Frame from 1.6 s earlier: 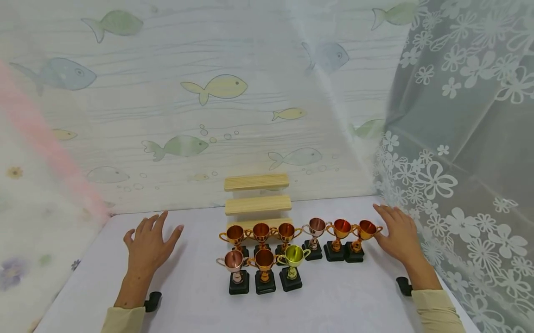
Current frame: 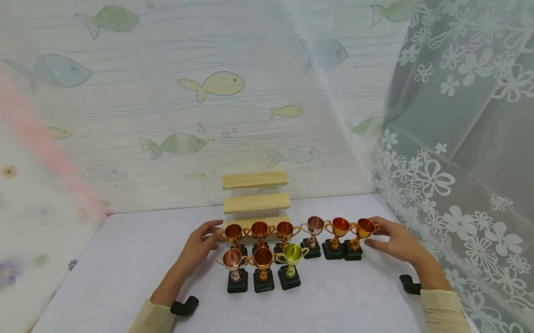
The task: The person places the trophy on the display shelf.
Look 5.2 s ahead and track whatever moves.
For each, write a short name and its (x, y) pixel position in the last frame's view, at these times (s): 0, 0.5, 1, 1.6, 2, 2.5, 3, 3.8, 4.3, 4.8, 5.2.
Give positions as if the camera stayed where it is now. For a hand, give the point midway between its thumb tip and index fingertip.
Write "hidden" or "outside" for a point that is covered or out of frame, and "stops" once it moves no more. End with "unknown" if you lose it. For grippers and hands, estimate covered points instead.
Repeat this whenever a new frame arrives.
orange-gold trophy with black base: (359, 239) (358, 239) (358, 239) (359, 239) (359, 237) (367, 225) (364, 207) (332, 168) (308, 159) (279, 154) (262, 160)
right hand: (359, 233) (352, 236) (352, 239) (353, 237) (355, 236) (362, 225) (360, 207) (328, 172) (305, 162) (277, 157) (259, 162)

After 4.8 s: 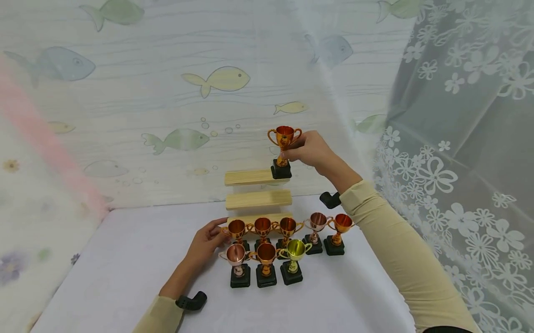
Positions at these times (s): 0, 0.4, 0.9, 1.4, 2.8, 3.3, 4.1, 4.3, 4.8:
orange-gold trophy with black base: (283, 151) (266, 156) (250, 158) (238, 158) stops
right hand: (280, 154) (263, 159) (247, 160) (236, 160) (233, 162) (242, 165) (269, 169) (283, 174) (321, 190)

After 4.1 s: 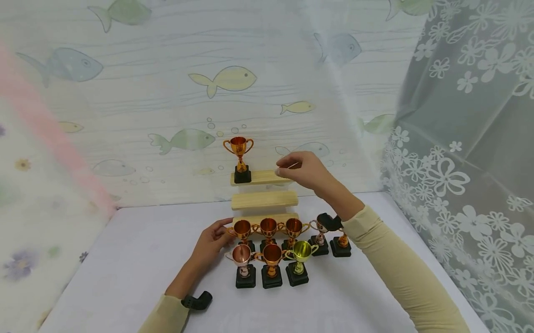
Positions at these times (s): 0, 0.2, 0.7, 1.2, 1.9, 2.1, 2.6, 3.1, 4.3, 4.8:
orange-gold trophy with black base: (344, 238) (344, 238) (344, 238) (344, 238) (344, 238) (344, 238) (346, 236) (346, 236) (355, 225) (358, 218)
right hand: (275, 170) (289, 175) (327, 191) (343, 210) (341, 225) (343, 232) (343, 232) (342, 233) (351, 225) (355, 218)

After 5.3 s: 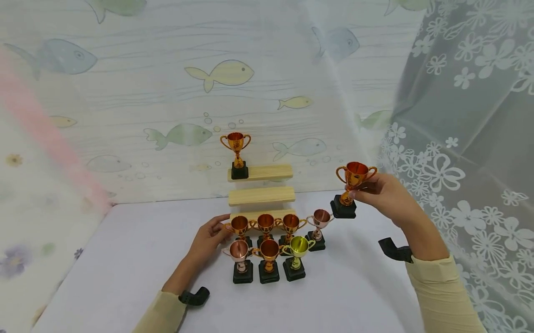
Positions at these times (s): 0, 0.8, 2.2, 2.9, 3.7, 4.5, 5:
orange-gold trophy with black base: (350, 189) (298, 159) (265, 156) stops
right hand: (346, 191) (295, 162) (262, 157) (259, 156) (272, 161) (305, 189) (323, 205)

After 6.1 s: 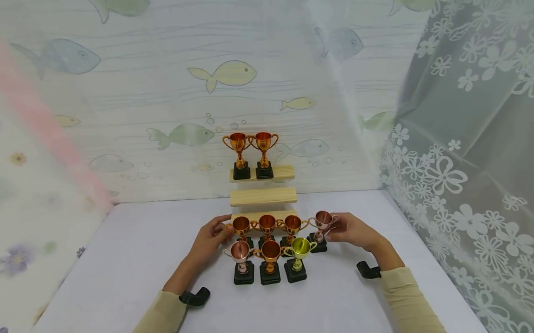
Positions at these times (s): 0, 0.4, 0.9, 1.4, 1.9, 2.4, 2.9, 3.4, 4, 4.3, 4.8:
rose-pink trophy with black base: (320, 231) (320, 231) (321, 232) (323, 227) (322, 211) (313, 187) (302, 168) (291, 158) (286, 155) stops
right hand: (320, 231) (317, 231) (316, 229) (320, 228) (319, 213) (310, 189) (299, 169) (289, 160) (284, 157) stops

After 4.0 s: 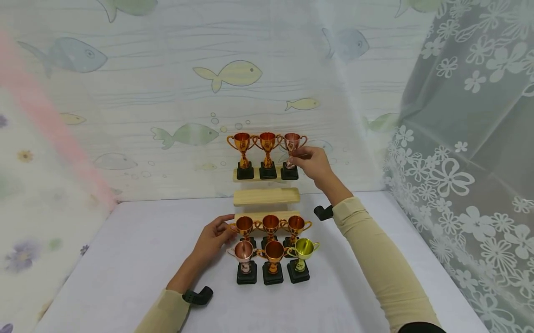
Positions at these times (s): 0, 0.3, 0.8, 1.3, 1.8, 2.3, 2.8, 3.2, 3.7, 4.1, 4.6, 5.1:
bronze trophy with black base: (295, 234) (295, 234) (295, 234) (295, 234) (295, 234) (295, 234) (295, 234) (295, 234) (295, 235) (296, 232) (298, 221) (292, 210)
right hand: (288, 157) (288, 157) (290, 156) (301, 170) (308, 196) (307, 214) (299, 233) (294, 238) (293, 237) (294, 231) (296, 221) (290, 211)

